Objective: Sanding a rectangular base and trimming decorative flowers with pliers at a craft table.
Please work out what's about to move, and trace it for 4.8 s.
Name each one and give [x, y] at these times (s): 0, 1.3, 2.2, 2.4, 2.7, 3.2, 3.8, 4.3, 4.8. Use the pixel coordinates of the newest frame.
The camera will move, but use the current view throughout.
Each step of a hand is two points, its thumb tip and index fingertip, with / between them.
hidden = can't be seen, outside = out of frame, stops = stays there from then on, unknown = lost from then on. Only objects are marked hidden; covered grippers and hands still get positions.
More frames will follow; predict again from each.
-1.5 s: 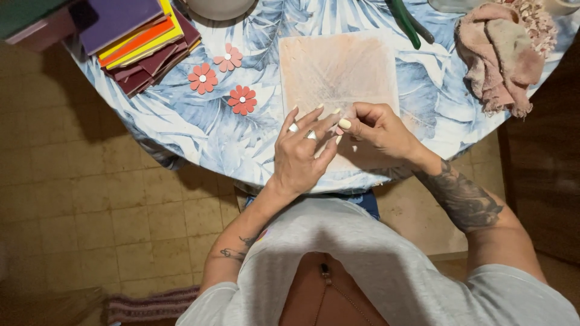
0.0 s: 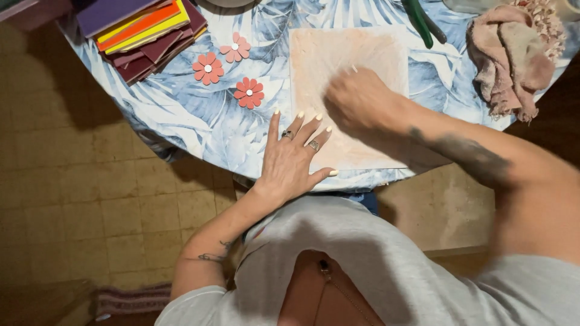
left hand: [335, 170]/[328, 132] [357, 107]/[365, 66] [345, 120]/[349, 103] [342, 119]/[347, 105] [340, 115]/[346, 102] [322, 143]/[325, 124] [322, 159]/[325, 138] [345, 115]/[339, 104] [328, 103]/[346, 108]
right hand: [331, 102]/[341, 102] [351, 87]/[354, 108] [340, 97]/[345, 119] [345, 101]/[342, 121] [346, 95]/[336, 117] [337, 108]/[346, 113] [386, 153]/[390, 146] [345, 108]/[337, 125] [348, 115]/[336, 127]

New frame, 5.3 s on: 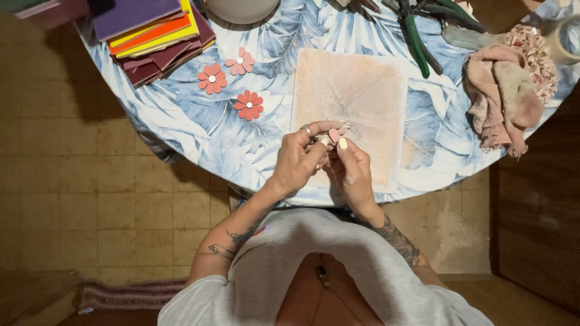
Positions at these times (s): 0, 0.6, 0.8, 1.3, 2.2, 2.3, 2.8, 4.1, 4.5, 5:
small pink petal-shaped tile: [333, 135] [334, 143] [329, 146] hidden hidden hidden [342, 124] [314, 87] [234, 40] [222, 42]
left hand: [322, 144]/[339, 129] [325, 151]/[340, 136] [321, 156]/[334, 142] [310, 157]/[311, 148] [327, 160]/[326, 137] [327, 154]/[327, 125] [337, 140]/[343, 117] [301, 140]/[298, 115] [256, 126]/[259, 110] [204, 93]/[200, 76]
right hand: [338, 141]/[322, 148] [338, 144]/[325, 161] [334, 144]/[320, 152] [322, 121]/[328, 128] [366, 112]/[371, 114] [351, 117]/[354, 127] [343, 128]/[331, 139] [319, 93]/[319, 94] [241, 43]/[240, 41] [210, 40]/[217, 46]

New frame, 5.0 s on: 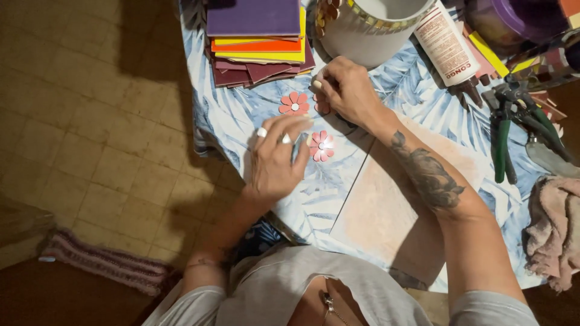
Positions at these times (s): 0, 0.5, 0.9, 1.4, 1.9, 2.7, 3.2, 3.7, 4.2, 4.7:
small pink petal-shaped tile: [334, 90] [319, 85] [321, 85] [322, 88] stops
left hand: [305, 139]/[310, 123] [308, 105]/[307, 89] [317, 109]/[311, 90] [305, 112]/[303, 110] [304, 113]/[303, 111] [306, 118]/[307, 103] [311, 118]/[310, 95] [308, 120]/[312, 92] [309, 120]/[313, 90] [305, 120]/[311, 98]
right hand: [318, 78]/[320, 85] [352, 78]/[344, 76] [361, 83]/[354, 83] [355, 80]/[351, 84] [350, 78]/[353, 85] [356, 91]/[350, 83] [347, 106]/[333, 90] stops

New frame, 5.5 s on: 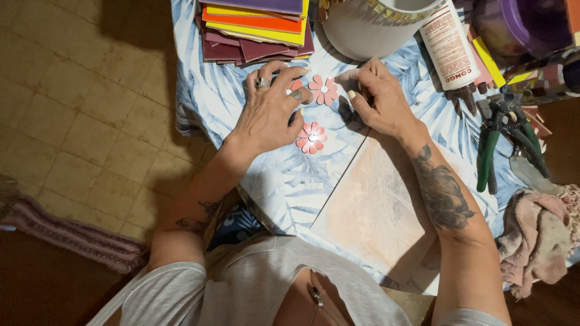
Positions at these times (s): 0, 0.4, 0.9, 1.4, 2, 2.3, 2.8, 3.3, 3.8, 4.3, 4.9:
left hand: [296, 115]/[305, 103] [296, 116]/[306, 102] [303, 119]/[312, 114] [302, 120]/[313, 111] [300, 121]/[310, 111] [303, 121]/[315, 113] [303, 120]/[317, 111] [301, 121]/[314, 111] stops
right hand: [356, 93]/[339, 79] [345, 99]/[327, 77] [349, 104]/[335, 94] [344, 108]/[338, 99] [344, 108]/[336, 98] [352, 99]/[338, 86] [343, 104]/[327, 81] [350, 99]/[345, 90] [348, 102]/[339, 93] [351, 96]/[340, 89] [348, 97]/[339, 86]

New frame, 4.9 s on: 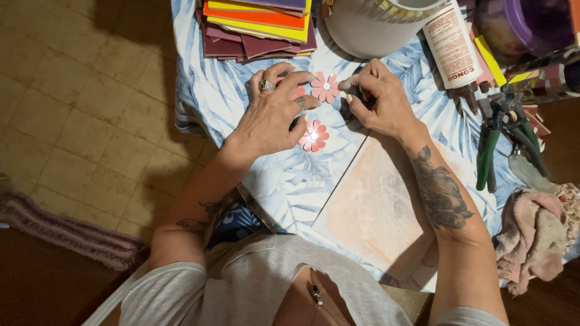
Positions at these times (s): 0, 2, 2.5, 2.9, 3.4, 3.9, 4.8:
long thin wooden skewer: hidden outside [424, 53] [466, 56] [461, 43] [458, 42] [438, 44]
left hand: [302, 119]/[313, 107] [301, 118]/[312, 108] [298, 115]/[313, 106] [298, 107]/[313, 104] stops
right hand: [351, 96]/[342, 84] outside [389, 96]/[390, 103] [380, 75]/[375, 76] [369, 67]/[360, 72] [366, 67]/[357, 72] [361, 80]/[357, 84]

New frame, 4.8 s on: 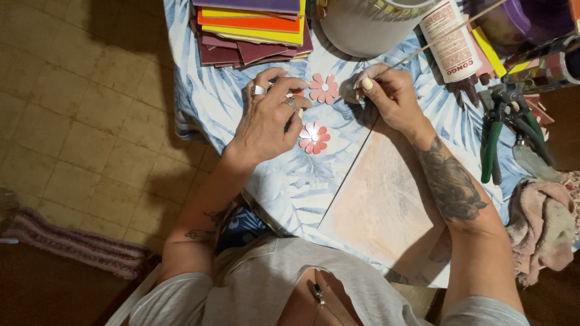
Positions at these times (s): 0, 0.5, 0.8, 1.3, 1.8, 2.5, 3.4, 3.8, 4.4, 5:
long thin wooden skewer: [437, 41] [437, 41] [437, 42] [436, 42] [460, 54] [460, 59] [461, 61] [460, 59] [458, 59] [517, 80]
right hand: [361, 81]/[357, 85] [360, 80]/[354, 86] [359, 80]/[355, 86] [359, 80]/[355, 86] [371, 70]/[359, 72] [363, 72]/[351, 77] [361, 72]/[349, 72] [359, 73]/[348, 73] [360, 74]/[348, 74] [382, 113]/[384, 120]

